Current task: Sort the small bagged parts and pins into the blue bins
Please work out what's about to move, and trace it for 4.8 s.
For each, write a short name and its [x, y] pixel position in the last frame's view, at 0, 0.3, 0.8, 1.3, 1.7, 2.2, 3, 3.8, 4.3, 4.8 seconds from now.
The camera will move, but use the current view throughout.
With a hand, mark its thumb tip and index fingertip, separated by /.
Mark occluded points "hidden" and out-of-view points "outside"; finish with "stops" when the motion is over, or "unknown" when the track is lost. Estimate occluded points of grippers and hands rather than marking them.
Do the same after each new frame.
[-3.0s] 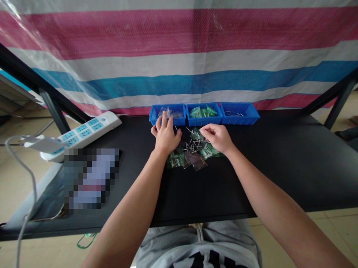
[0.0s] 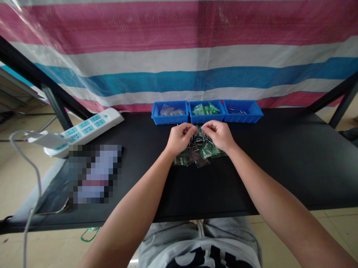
silver metal pin: [200, 129] [198, 128] [201, 131] [228, 110] hidden hidden hidden hidden hidden hidden
left hand: [196, 127]/[195, 131] [195, 127]/[194, 129] [197, 131]/[200, 131] [192, 130]/[195, 123] [191, 131]/[194, 125] [184, 128]/[185, 118] [177, 129]/[171, 114] [174, 131]/[179, 123] [176, 131]/[179, 131] [196, 132]/[199, 134]
right hand: [200, 128]/[202, 130] [201, 129]/[202, 129] [203, 133]/[203, 133] [227, 120]/[224, 115] [231, 120]/[235, 107] [225, 122]/[226, 114] [218, 125]/[220, 113] [210, 129]/[206, 129] [209, 130]/[206, 129] [201, 131]/[207, 139]

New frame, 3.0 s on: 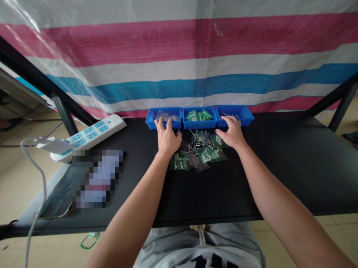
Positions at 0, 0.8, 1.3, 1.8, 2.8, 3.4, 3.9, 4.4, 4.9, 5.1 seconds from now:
silver metal pin: hidden hidden hidden hidden [200, 133] [200, 135] [226, 115] hidden hidden hidden
left hand: [178, 133]/[171, 119] [174, 136]/[180, 128] [177, 136]/[180, 136] [196, 136]/[198, 138] [196, 135]/[196, 137] [196, 138]/[195, 131] [193, 137]/[193, 129] [188, 136]/[191, 130] [193, 139]/[194, 133] [194, 140]/[195, 134]
right hand: [217, 130]/[219, 118] [209, 133]/[206, 134] [209, 134]/[206, 134] [200, 135]/[207, 144] [202, 135]/[202, 134] [205, 135]/[205, 138] [224, 126]/[226, 113] [217, 128]/[213, 123] [203, 139]/[202, 136] [203, 140]/[202, 135]

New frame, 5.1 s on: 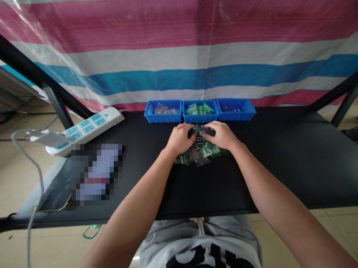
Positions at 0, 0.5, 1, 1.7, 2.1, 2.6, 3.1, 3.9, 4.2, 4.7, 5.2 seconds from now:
small clear bag of parts: hidden [206, 127] [201, 131] [200, 129] [194, 120] [165, 107] [165, 107] stops
left hand: [195, 134]/[196, 128] [199, 134]/[198, 127] [197, 130]/[198, 132] [195, 134]/[197, 119] [188, 124]/[189, 123] [181, 124]/[170, 108] [178, 124]/[167, 109] [179, 126]/[168, 111] [180, 125]/[176, 114] [189, 135]/[197, 130] [188, 133]/[189, 132]
right hand: [203, 135]/[202, 129] [208, 123]/[206, 126] [203, 131]/[204, 126] [203, 128]/[205, 124] [206, 123]/[206, 119] [203, 131]/[201, 125] [201, 134]/[199, 127] [201, 136]/[198, 130] [208, 127]/[205, 126] [205, 133]/[200, 128] [205, 132]/[201, 129]

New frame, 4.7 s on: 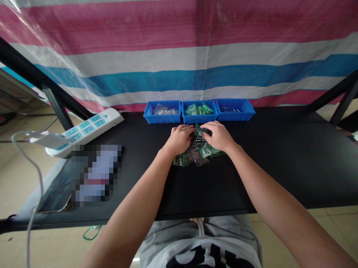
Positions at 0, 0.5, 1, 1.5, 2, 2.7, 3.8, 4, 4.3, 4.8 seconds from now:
silver metal pin: hidden hidden [199, 129] [201, 128] [198, 126] [231, 104] hidden hidden hidden hidden
left hand: [188, 135]/[196, 130] [187, 133]/[188, 132] [193, 130]/[194, 131] [194, 126]/[194, 132] [193, 128]/[194, 129] [192, 130]/[192, 122] [193, 138]/[201, 133] [192, 137]/[199, 134] stops
right hand: [204, 133]/[199, 129] [204, 132]/[200, 129] [201, 126]/[202, 132] [202, 126]/[203, 129] [202, 128]/[202, 127] [224, 118]/[228, 105] [205, 131]/[200, 128] [203, 135]/[199, 133] [202, 136]/[199, 135] [202, 136]/[200, 138]

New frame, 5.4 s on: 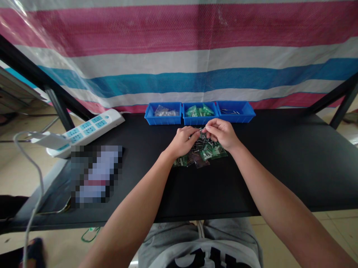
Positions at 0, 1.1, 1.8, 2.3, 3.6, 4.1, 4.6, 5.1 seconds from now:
silver metal pin: [202, 130] [200, 129] [204, 126] [230, 110] hidden hidden hidden hidden
left hand: [200, 133]/[201, 136] [195, 131]/[197, 130] [194, 131]/[195, 127] [190, 130]/[192, 125] [194, 139]/[199, 137] [196, 138]/[197, 141] [197, 133]/[199, 132] [195, 130]/[195, 136]
right hand: [205, 127]/[207, 128] [203, 129]/[204, 129] [211, 126]/[210, 128] [230, 120]/[232, 107] [206, 136]/[199, 133] [206, 133]/[201, 132] [200, 132]/[201, 138] [201, 132]/[200, 131]

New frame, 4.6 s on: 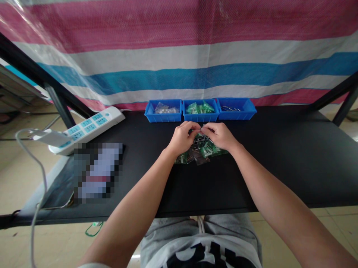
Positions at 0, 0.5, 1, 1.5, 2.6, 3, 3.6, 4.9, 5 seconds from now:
silver metal pin: [200, 130] [200, 128] [200, 127] [198, 130] [230, 105] hidden hidden hidden hidden
left hand: [198, 130]/[199, 129] [196, 127]/[195, 134] [196, 129]/[197, 130] [192, 130]/[197, 131] [189, 129]/[193, 126] [186, 130]/[193, 126] [192, 132]/[195, 128] [192, 135]/[195, 131] [192, 135]/[195, 131]
right hand: [200, 129]/[201, 135] [201, 129]/[201, 128] [202, 129]/[202, 128] [199, 135]/[201, 133] [223, 121]/[229, 105] [223, 119]/[224, 111] [204, 132]/[201, 126] [206, 134]/[203, 135] [206, 135]/[203, 135]

